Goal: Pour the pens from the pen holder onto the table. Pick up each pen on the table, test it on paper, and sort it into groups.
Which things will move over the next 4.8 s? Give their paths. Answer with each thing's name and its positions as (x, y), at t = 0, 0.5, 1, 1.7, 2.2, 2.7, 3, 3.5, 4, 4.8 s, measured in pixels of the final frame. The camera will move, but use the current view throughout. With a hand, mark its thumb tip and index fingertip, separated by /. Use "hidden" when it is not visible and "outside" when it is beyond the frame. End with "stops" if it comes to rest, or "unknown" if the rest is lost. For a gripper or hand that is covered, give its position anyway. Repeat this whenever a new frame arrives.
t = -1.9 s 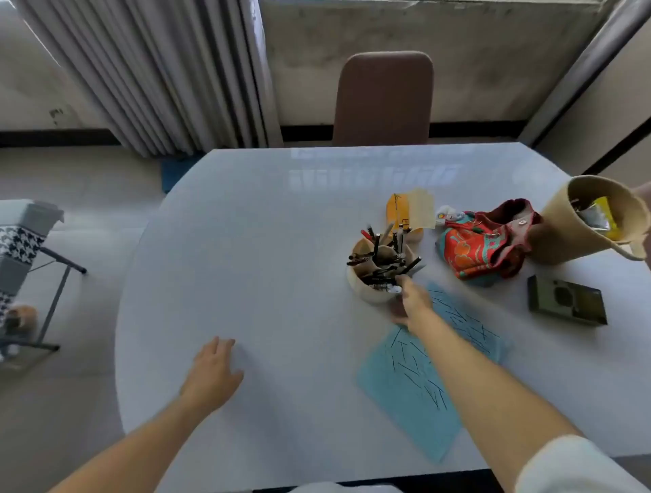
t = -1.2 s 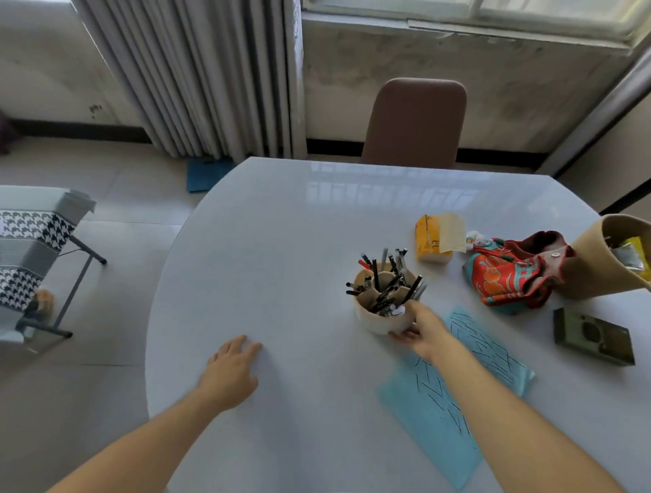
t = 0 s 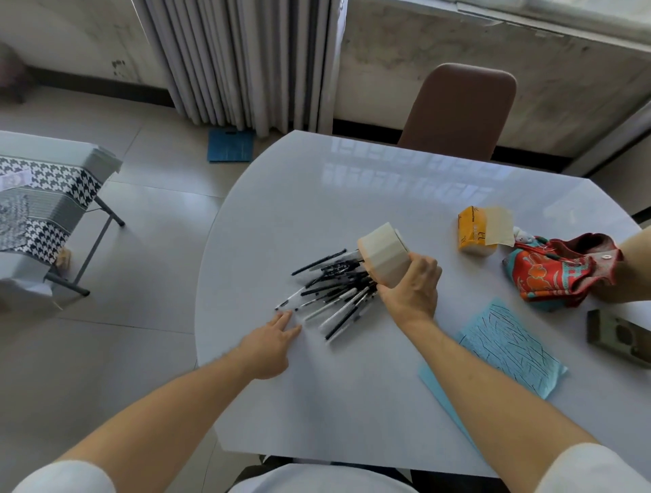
cream round pen holder: (384, 254) (440, 247) (456, 274) stops
blue scribbled paper: (496, 364) (496, 364) (496, 364) (501, 376) (446, 375) (433, 378) stops
bunch of mostly black pens: (331, 290) (351, 285) stops
translucent grey pen: hidden (345, 346) (345, 346) (345, 346) (349, 355) (377, 393) (374, 395) (391, 402) (426, 386) (404, 349)
left hand: (281, 352)/(300, 318) (280, 352)/(300, 319) (275, 361)/(286, 334) (327, 363)/(334, 353) (334, 364)/(334, 361) (367, 413)/(365, 409) (375, 386)/(373, 387) (385, 390)/(381, 400) (351, 386)/(359, 368) (346, 391)/(361, 361)
right hand: (377, 288)/(409, 260) (431, 279)/(470, 257) (466, 288)/(464, 294) (474, 406)/(474, 387) (412, 394)/(416, 376) (373, 385)/(367, 392) (373, 397)/(370, 404) (387, 400)/(386, 418) (418, 370)/(406, 359) (382, 344)/(380, 346)

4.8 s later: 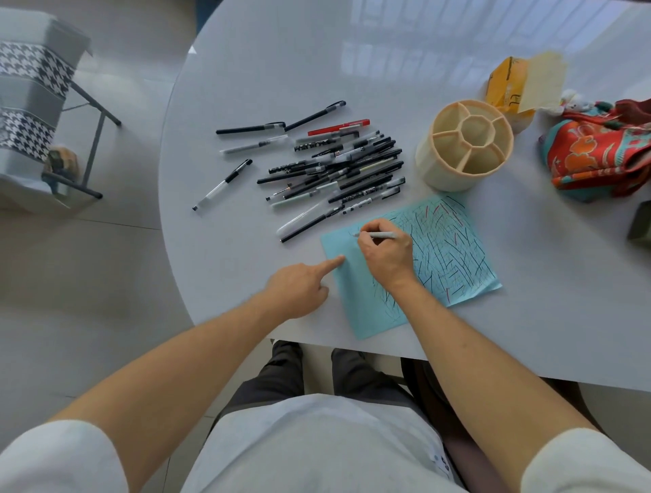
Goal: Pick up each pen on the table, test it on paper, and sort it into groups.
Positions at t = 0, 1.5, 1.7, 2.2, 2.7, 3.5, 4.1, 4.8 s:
translucent grey pen: (378, 235) (387, 261) (480, 257) (498, 267) (519, 278) stops
black-and-white spotted pen: (371, 200) (371, 200) (371, 200) (371, 200) (359, 211) (401, 223) (353, 233) (362, 249)
left hand: (321, 281)/(340, 253) (351, 270)/(349, 267) (338, 269)/(341, 259) (315, 280)/(332, 259) (304, 284)/(326, 260) (306, 271)/(298, 279) (319, 287)/(313, 287) (329, 270)/(326, 274)
right hand: (363, 234)/(361, 237) (370, 259)/(366, 264) (463, 253)/(458, 257) (510, 263)/(515, 258) (383, 207)/(373, 204) (388, 225)/(380, 234) (344, 238)/(341, 241) (356, 257)/(355, 260)

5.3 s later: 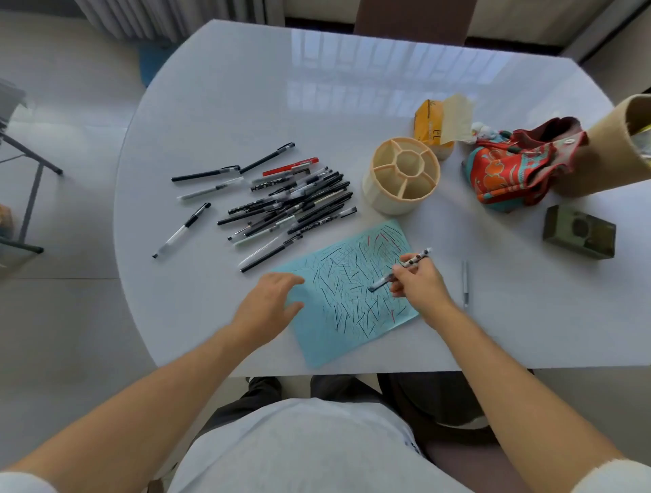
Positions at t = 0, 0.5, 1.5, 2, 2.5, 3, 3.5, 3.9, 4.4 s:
black-and-white spotted pen: (400, 270) (445, 283) stops
black patterned pen: (330, 219) (330, 219) (318, 273) (313, 270) (334, 270) (328, 286) (422, 270) (429, 276) (437, 282)
left hand: (300, 302)/(302, 281) (277, 310)/(290, 297) (291, 297)/(285, 309) (291, 314)/(288, 309) (288, 301)/(286, 299) (301, 302)/(298, 310) (295, 310)/(300, 291) (279, 317)/(294, 301) (282, 318)/(295, 300)
right hand: (396, 267)/(399, 264) (403, 254)/(403, 248) (308, 275)/(306, 284) (303, 272)/(299, 270) (325, 271)/(324, 272) (325, 285)/(323, 290) (422, 266)/(423, 266) (397, 259)/(397, 250) (299, 253)/(290, 243)

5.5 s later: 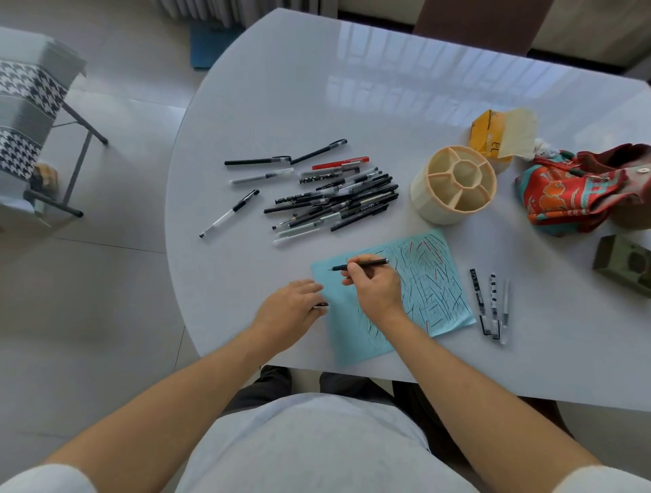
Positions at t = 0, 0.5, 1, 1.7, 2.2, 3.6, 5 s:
blue scribbled paper: (393, 295) (387, 318) (384, 310) stops
black pen with clear cap: (360, 265) (360, 262) (361, 273) (401, 284) (413, 295) (486, 280) (486, 280)
solid black pen: (359, 218) (359, 218) (359, 218) (359, 218) (359, 218) (355, 219) (341, 262)
left hand: (323, 307)/(322, 302) (327, 313)/(322, 308) (330, 309)/(328, 300) (342, 299)/(332, 308) (360, 302)/(351, 312) (310, 329)/(321, 307) (321, 314)/(315, 311)
right hand: (353, 264)/(349, 266) (354, 262)/(349, 263) (350, 273)/(346, 271) (380, 282)/(376, 285) (376, 288)/(371, 295) (369, 227)/(361, 217) (335, 265)/(329, 263)

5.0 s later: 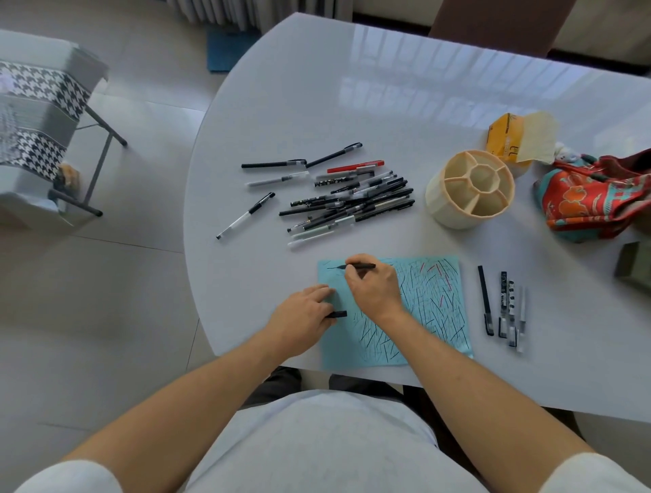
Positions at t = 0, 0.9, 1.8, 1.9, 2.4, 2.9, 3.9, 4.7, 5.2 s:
solid black pen: (357, 266) (399, 295) (482, 283) stops
solid black pen: (384, 210) (384, 210) (384, 210) (384, 210) (390, 229) (359, 295) (377, 275) (402, 294) (490, 263)
left hand: (335, 317)/(329, 314) (359, 301)/(349, 308) (326, 314)/(340, 295) (325, 316)/(340, 297) (329, 309)/(330, 288) (330, 308)/(326, 319) (326, 306)/(321, 304) (369, 314)/(362, 312) (322, 313)/(329, 294)
right hand: (349, 269)/(344, 267) (377, 292)/(375, 296) (433, 244)/(424, 237) (406, 223)/(392, 215) (385, 241)/(382, 235) (360, 289)/(352, 301) (371, 274)/(368, 276) (397, 288)/(390, 296) (467, 280)/(474, 277)

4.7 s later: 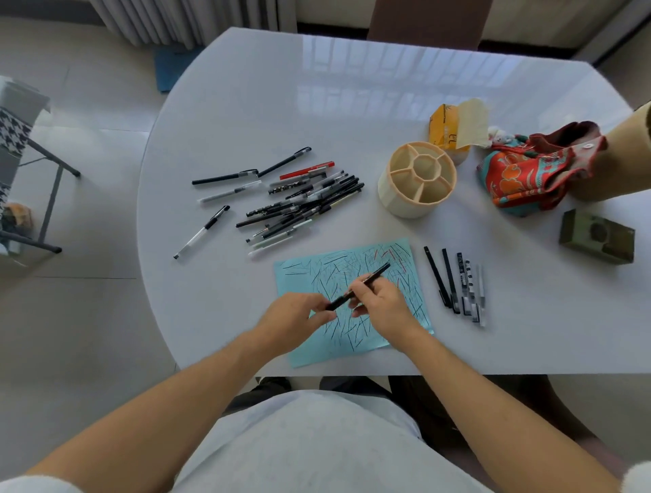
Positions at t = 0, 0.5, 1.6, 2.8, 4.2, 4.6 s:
solid black pen: (358, 287) (441, 246) (439, 268) stops
beige pen with black grip: hidden hidden (337, 283) (339, 271) (198, 283) (196, 286)
pale translucent pen: (282, 235) (282, 235) (282, 235) (282, 235) (276, 243) (308, 257)
left hand: (333, 311)/(328, 311) (290, 317)/(295, 298) (317, 291)/(322, 283) (294, 307)/(290, 312) (206, 309)/(190, 309) (269, 296)/(264, 285)
right hand: (356, 282)/(352, 291) (425, 265)/(432, 261) (345, 289)/(343, 281) (332, 271)/(330, 274) (299, 242)/(293, 240) (301, 266)/(307, 266)

